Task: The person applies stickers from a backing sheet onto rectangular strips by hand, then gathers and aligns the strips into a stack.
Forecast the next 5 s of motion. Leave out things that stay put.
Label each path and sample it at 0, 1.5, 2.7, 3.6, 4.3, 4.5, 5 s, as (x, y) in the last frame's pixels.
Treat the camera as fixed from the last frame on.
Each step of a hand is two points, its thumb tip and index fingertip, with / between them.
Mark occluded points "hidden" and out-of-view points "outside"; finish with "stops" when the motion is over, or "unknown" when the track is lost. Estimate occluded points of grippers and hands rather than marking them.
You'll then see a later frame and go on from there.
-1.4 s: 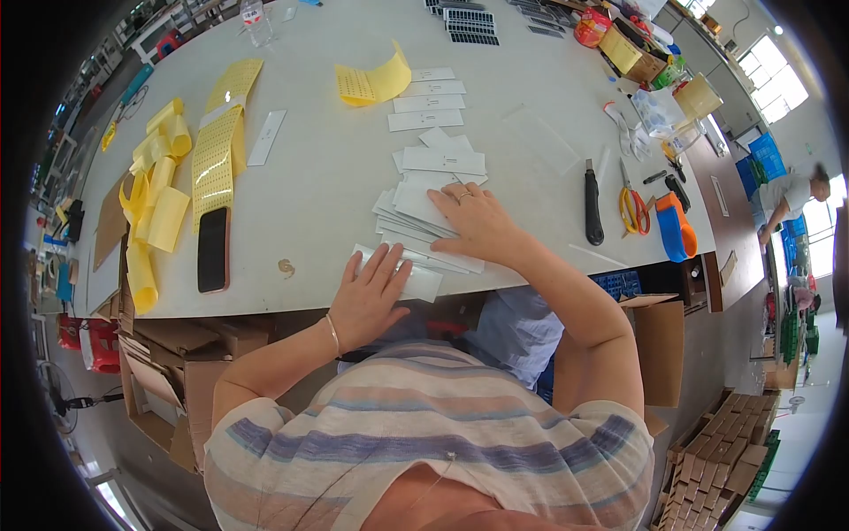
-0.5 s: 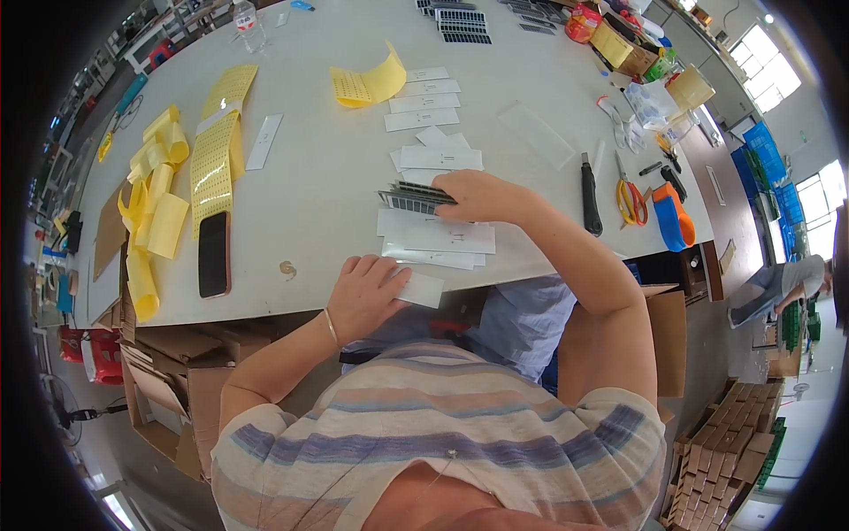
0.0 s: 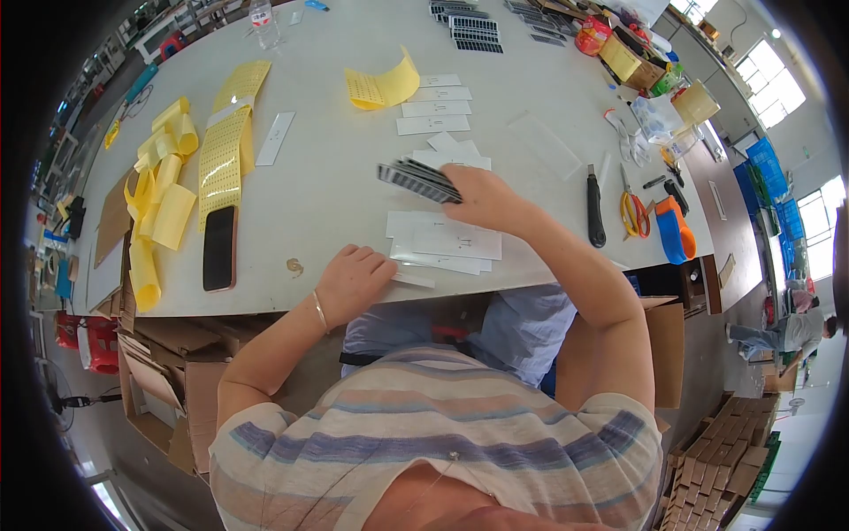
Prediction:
stack of white-backed solar strips: (393, 275) (332, 269) (431, 268) (432, 269) (429, 276) (432, 272) (433, 264)
white-backed solar strip: (455, 242) (456, 222) (451, 235) hidden hidden hidden hidden
white-backed solar strip: (432, 226) (435, 210) (456, 209) stops
white-backed solar strip: (436, 260) (426, 228) (437, 215) (423, 226) (421, 221) (436, 228) hidden
left hand: (381, 284)/(388, 273) (327, 279)/(330, 258) (413, 279)/(426, 246) (411, 280)/(426, 253) (414, 287)/(442, 255) (415, 287)/(446, 247) (424, 276)/(441, 243)
right hand: (447, 208)/(442, 185) (458, 243)/(446, 220) (466, 241)/(466, 221) (458, 244)/(446, 223) (457, 242)/(455, 224) (460, 237)/(465, 229) (472, 221)/(467, 200)

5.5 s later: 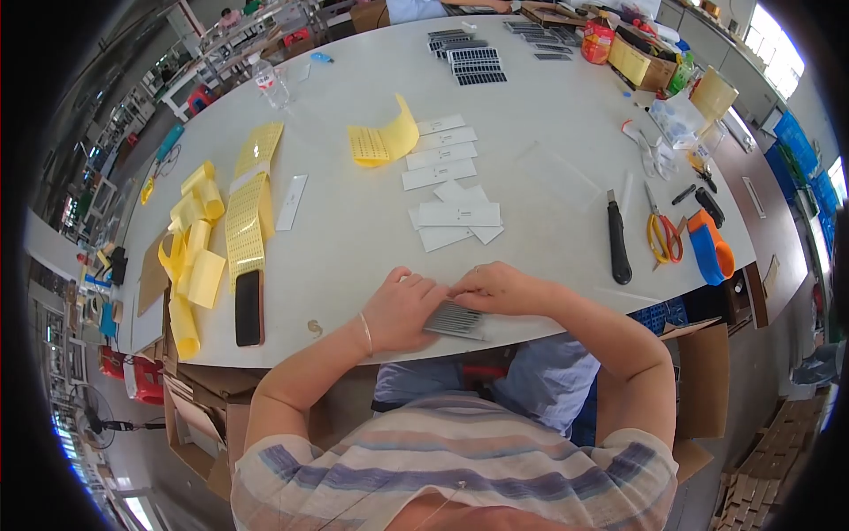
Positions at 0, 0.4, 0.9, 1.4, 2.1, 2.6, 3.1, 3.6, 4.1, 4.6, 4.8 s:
stack of white-backed solar strips: (442, 319) (447, 317) (444, 318) (449, 315) (451, 314) (445, 315) (450, 306) (454, 301) stops
white-backed solar strip: (459, 214) (457, 215) (452, 221) (453, 227) (460, 206) (458, 293) hidden hidden hidden hidden hidden
white-backed solar strip: (468, 210) (468, 210) (468, 210) (468, 210) (468, 210) (468, 210) (442, 209) (450, 228) (450, 221) stops
white-backed solar strip: (456, 234) (456, 234) (456, 234) (456, 234) (456, 234) (456, 234) (454, 243) (453, 261) stops
left hand: (434, 327)/(443, 296) (434, 328)/(439, 301) (434, 329)/(438, 303) (434, 328)/(442, 293) (435, 328)/(442, 292) (438, 327)/(444, 288) (443, 323)/(442, 284) (442, 320)/(451, 269) stops
right hand: (464, 302)/(455, 294) (465, 236)/(458, 191) (472, 245)/(454, 208) (482, 241)/(464, 216) (489, 205)/(481, 205) (464, 280)/(459, 272) (471, 229)/(458, 199) (480, 246)/(471, 221) (481, 233)/(473, 210) stops

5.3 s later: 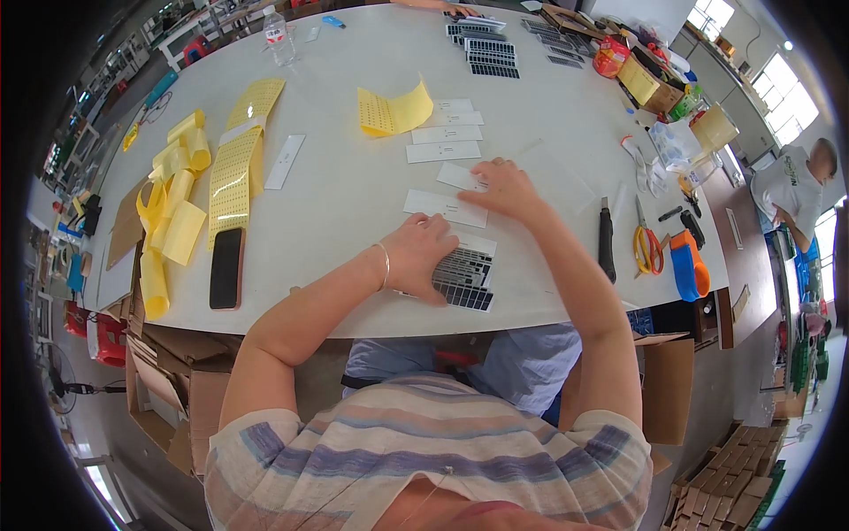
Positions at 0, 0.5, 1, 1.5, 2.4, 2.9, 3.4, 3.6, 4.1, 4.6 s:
stack of white-backed solar strips: (450, 275) (447, 292) (444, 294) (442, 288) (442, 285) (444, 284) (444, 284) (445, 284) (447, 281) (490, 260)
white-backed solar strip: (443, 151) (443, 151) (443, 151) (443, 151) (444, 153) (464, 208) hidden hidden hidden hidden
white-backed solar strip: (446, 134) (446, 134) (446, 134) (446, 134) (446, 137) (471, 192) (471, 194) (475, 201) (463, 258) hidden
left hand: (436, 299)/(447, 248) (438, 312)/(439, 279) (438, 312)/(440, 279) (440, 306)/(437, 255) (437, 306)/(441, 263) (438, 307)/(442, 263) (439, 307)/(437, 268) (438, 308)/(436, 269) (435, 304)/(450, 252) (467, 287)/(483, 232)
right hand: (472, 199)/(480, 178) (488, 200)/(491, 178) (472, 261)/(468, 240) (458, 248)/(450, 233) (451, 161)/(450, 134) (472, 227)/(480, 216) (481, 205)/(487, 197) (483, 213)/(483, 199) (475, 264)/(461, 257) (547, 244)/(534, 221)

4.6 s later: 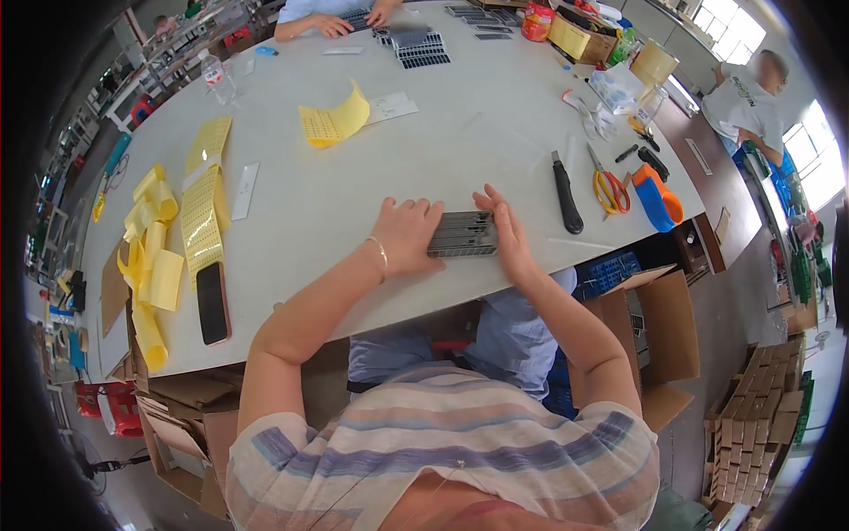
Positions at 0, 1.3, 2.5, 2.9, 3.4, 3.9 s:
stack of white-backed solar strips: (451, 234) (423, 250) (420, 260) stops
left hand: (436, 265)/(438, 208) (400, 258)/(413, 212) (392, 262)/(422, 241) (391, 263)/(405, 242) stops
right hand: (500, 203)/(486, 188) (445, 234)/(444, 220) (433, 260)/(434, 228) (425, 268)/(436, 239) (426, 267)/(437, 238) (426, 266)/(428, 237)

